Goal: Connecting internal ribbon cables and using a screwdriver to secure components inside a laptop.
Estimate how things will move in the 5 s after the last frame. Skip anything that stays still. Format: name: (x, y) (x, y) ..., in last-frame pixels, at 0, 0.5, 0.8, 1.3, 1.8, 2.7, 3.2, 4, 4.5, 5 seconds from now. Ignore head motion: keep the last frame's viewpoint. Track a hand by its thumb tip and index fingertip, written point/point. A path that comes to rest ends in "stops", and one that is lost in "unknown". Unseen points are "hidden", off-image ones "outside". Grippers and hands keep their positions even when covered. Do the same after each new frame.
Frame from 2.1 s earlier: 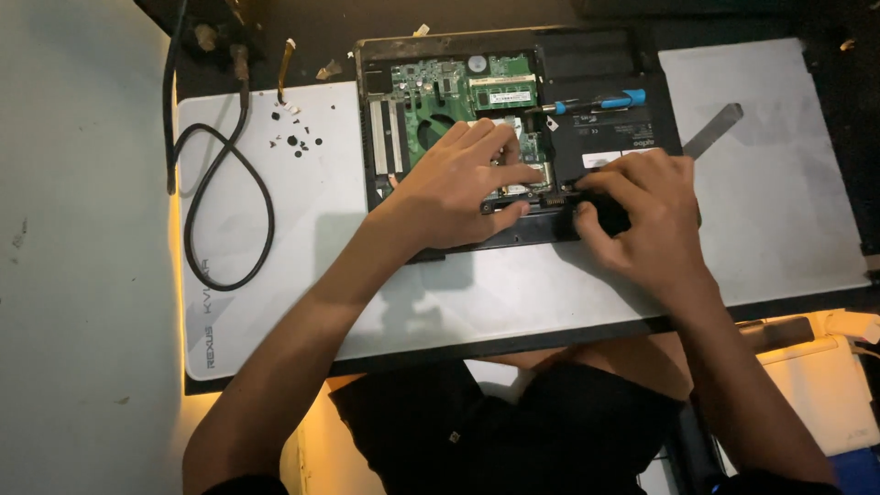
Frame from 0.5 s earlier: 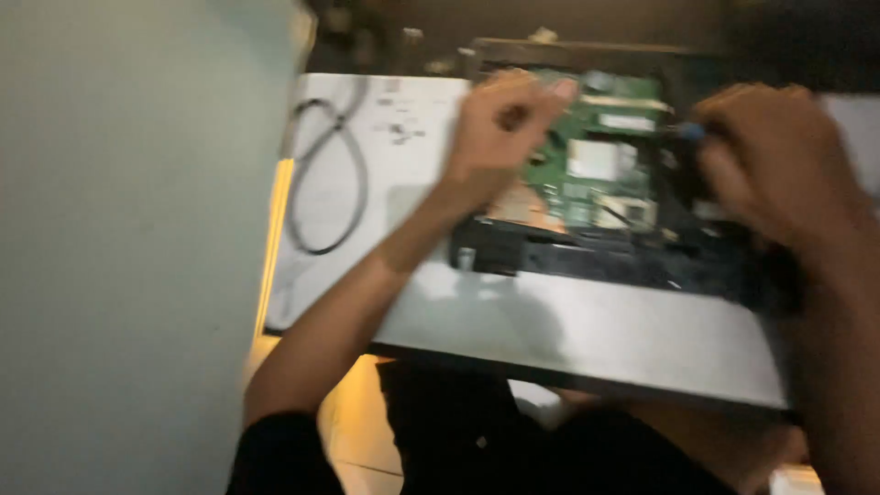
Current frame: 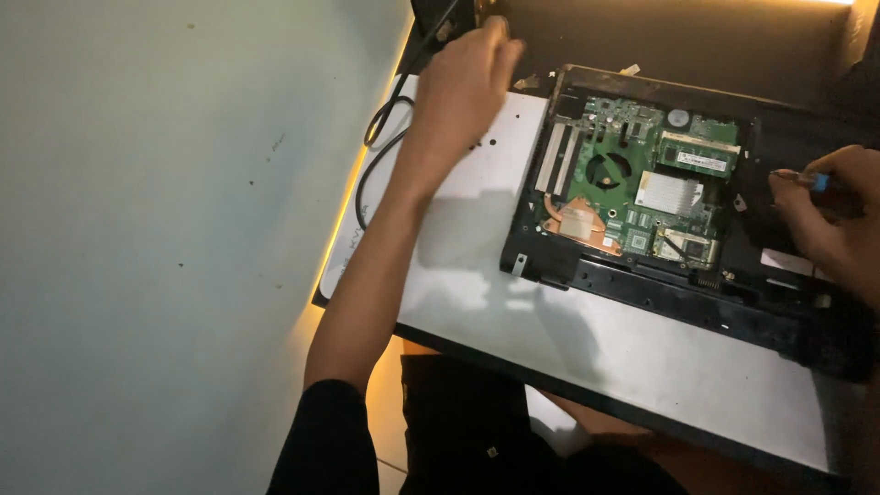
blue and black screwdriver: (825, 183) (832, 191) (861, 195) (805, 224) (815, 215) (775, 275) (768, 281) (756, 277) (754, 269) (769, 270)
amber ribbon cable with white plugs: (578, 105) (670, 145) (734, 174) (727, 203) (740, 201) (727, 264) (721, 269) hidden hidden hidden
left hand: (516, 44)/(503, 64) (490, 72)/(485, 76) (676, 176)/(681, 174) (694, 196)/(691, 194) (696, 211)/(706, 194) (709, 264)/(728, 253) (706, 274)/(721, 259) (708, 271)/(719, 255) (709, 271)/(719, 253) (749, 291)/(732, 275)
right hand: (772, 177)/(803, 194) (781, 174)/(803, 189) (819, 179)/(797, 182) (741, 216)/(732, 194) (742, 223)/(735, 204) (747, 291)/(748, 297) (750, 299)/(751, 280) (746, 294)/(757, 299) (743, 290)/(782, 309) (746, 287)/(772, 275)

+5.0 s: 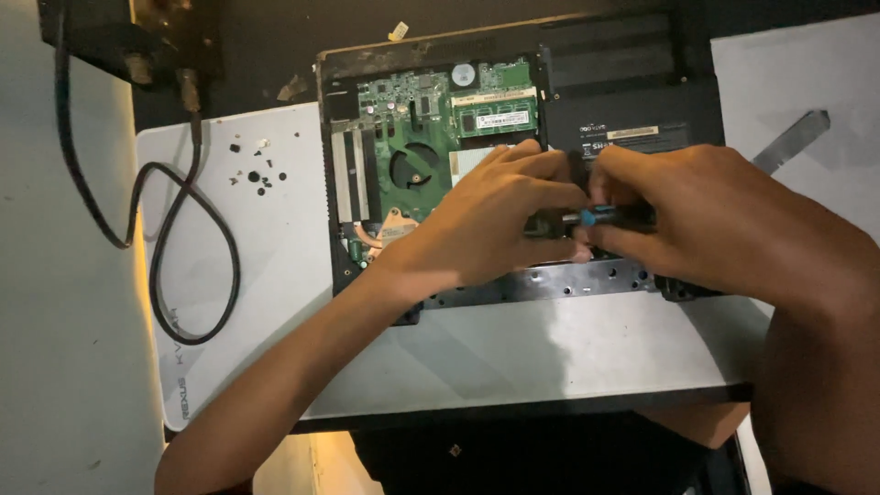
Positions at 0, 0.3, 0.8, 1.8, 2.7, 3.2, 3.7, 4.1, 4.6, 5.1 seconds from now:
blue and black screwdriver: (608, 216) (638, 198) (665, 160) (728, 185) (682, 241) (669, 257) (682, 248) (666, 262) (655, 273) (814, 146)
amber ribbon cable with white plugs: hidden (607, 230) (611, 211) (593, 207) (598, 210) (594, 209) (595, 205) (592, 201) (596, 209) (630, 205)
left hand: (591, 255)/(573, 239) (594, 241)/(583, 225) (595, 236)/(582, 230) (577, 227)/(574, 231) (578, 224)/(579, 226) (578, 218)/(574, 219) (577, 217)/(570, 220) (574, 216)/(570, 219) (577, 222)/(575, 218) (605, 229)/(614, 205)
right hand: (594, 240)/(614, 218) (634, 239)/(614, 186) (642, 191)/(617, 152) (688, 179)/(681, 193) (638, 239)/(640, 232) (622, 254)/(635, 258) (639, 254)/(648, 242) (619, 263)/(624, 259) (606, 265)/(624, 268) (773, 156)/(782, 165)

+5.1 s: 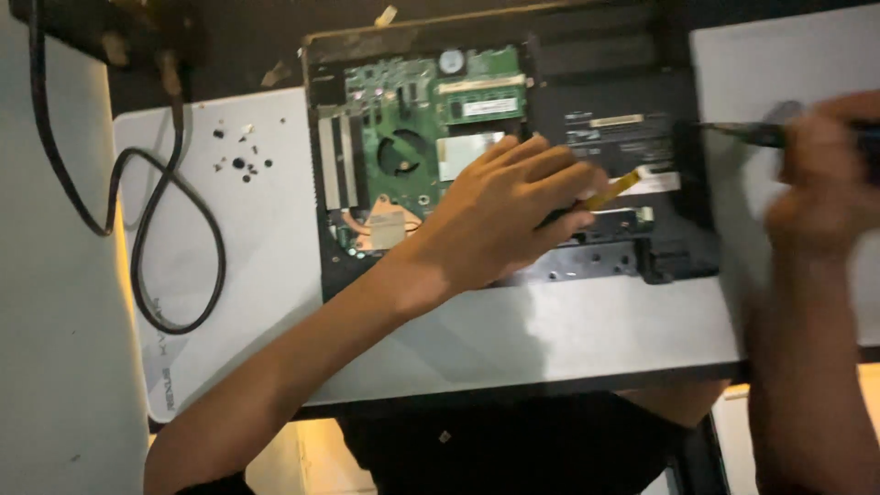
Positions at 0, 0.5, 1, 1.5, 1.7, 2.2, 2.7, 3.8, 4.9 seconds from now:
blue and black screwdriver: (784, 135) (774, 23) (736, 56) (730, 59) (736, 58) (729, 58) (727, 62) (736, 15) (700, 61)
amber ribbon cable with white plugs: (612, 191) (629, 215) (632, 218) (634, 217) (636, 217) (628, 216) (636, 221) (612, 223) (602, 222)
left hand: (588, 215)/(597, 191) (613, 216)/(610, 212) (594, 224)/(615, 227) (583, 217)/(634, 219) (595, 215)/(638, 215) (574, 214)/(625, 214) (600, 240)/(632, 222) (536, 265)/(578, 229) (557, 256)/(560, 222)
right hand: (745, 145)/(754, 153) (753, 10)/outside (701, 35)/(706, 46) (698, 41)/(703, 50) (698, 41)/(705, 48) (694, 42)/(698, 60) (698, 45)/(699, 62) (716, 6)/(705, 7) (665, 59)/(662, 44)

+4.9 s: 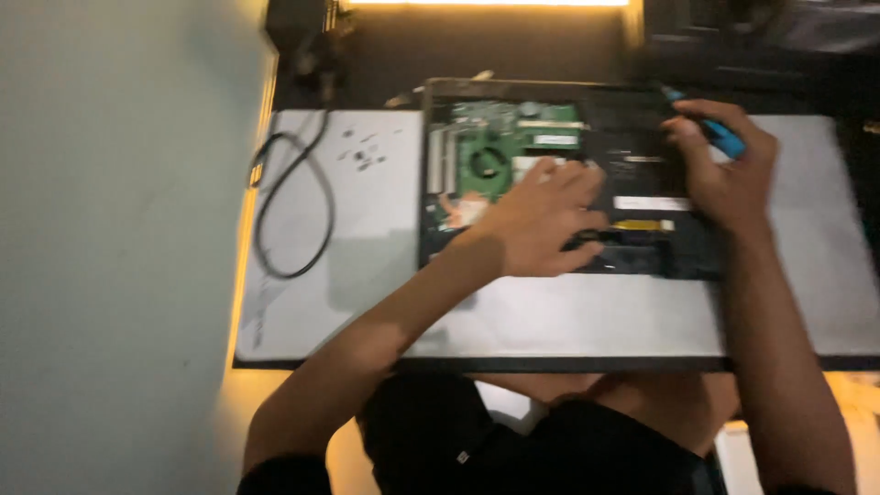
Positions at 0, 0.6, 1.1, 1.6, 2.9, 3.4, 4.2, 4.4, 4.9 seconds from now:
blue and black screwdriver: (704, 124) (780, 112) (743, 42) (720, 221) (684, 209) (680, 222) (673, 231) (665, 225) (678, 243)
black plastic strip: hidden hidden hidden (644, 224) (628, 219) (644, 206) (632, 235) (621, 229) (633, 237)
left hand: (601, 248)/(602, 226) (594, 250)/(609, 195) (591, 210)/(594, 206) (600, 228)/(609, 215) (603, 231)/(610, 206) (628, 249)/(608, 234) (610, 229)/(620, 214) (601, 222)/(604, 214) (603, 225)/(603, 222)
right hand: (680, 121)/(678, 112) (755, 87)/(756, 103) (722, 39)/(745, 41) (684, 233)/(673, 229) (665, 219)/(658, 207) (646, 237)/(645, 220) (667, 244)/(641, 244) (646, 243)/(629, 205) (664, 242)/(662, 227)

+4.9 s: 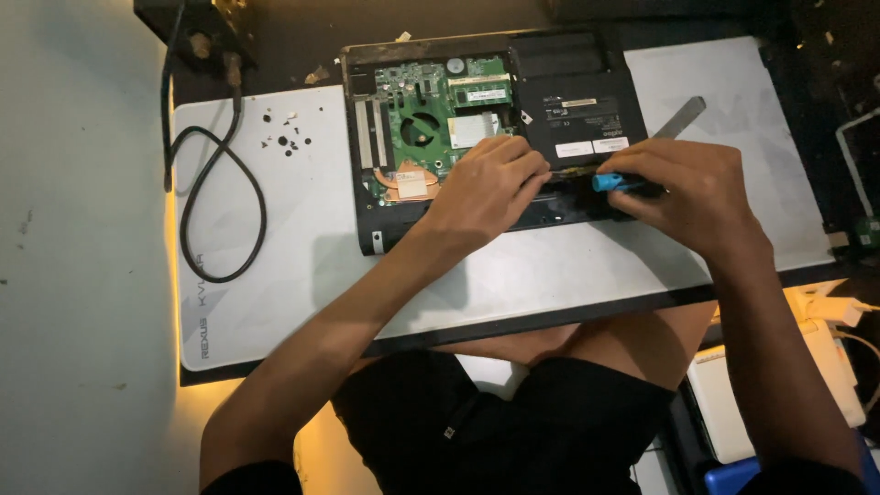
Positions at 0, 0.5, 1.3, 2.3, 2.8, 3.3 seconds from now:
blue and black screwdriver: (622, 183) (617, 182) (627, 174) (619, 79) hidden hidden
left hand: (546, 176)/(546, 173) (547, 180)/(549, 173) (549, 181)/(536, 173) (438, 94)/(441, 100) (249, 127)/(280, 133) (314, 105)/(319, 110)
right hand: (609, 184)/(604, 168) (605, 182)/(601, 168) (602, 180)/(602, 160) (573, 61)/(590, 79) unknown

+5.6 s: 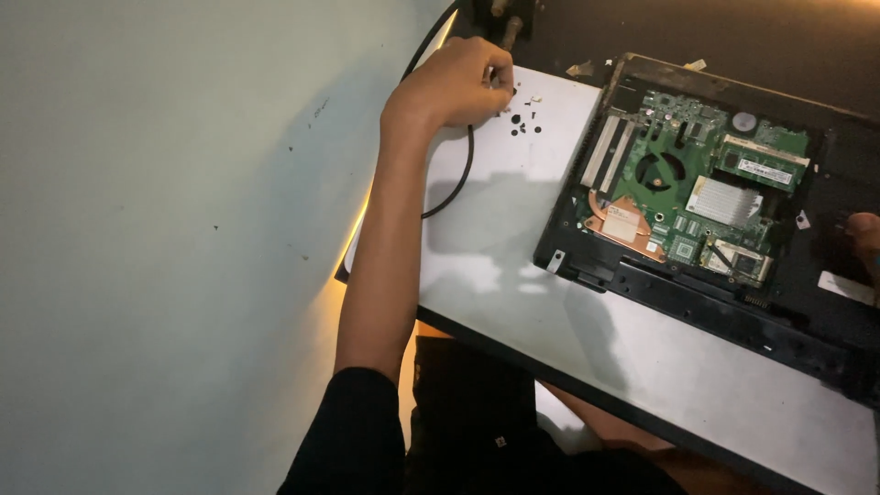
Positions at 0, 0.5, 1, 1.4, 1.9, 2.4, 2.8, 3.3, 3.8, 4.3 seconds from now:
blue and black screwdriver: hidden hidden outside outside outside outside outside outside outside (876, 271)
left hand: (489, 98)/(502, 109) (489, 106)/(505, 110) (538, 79)/(546, 84) (791, 236)/(786, 246) (796, 249)/(777, 256) (800, 248)/(776, 257) (805, 248)/(776, 257) (806, 256)/(777, 266) (772, 291)/(774, 275) (794, 288)/(791, 285)

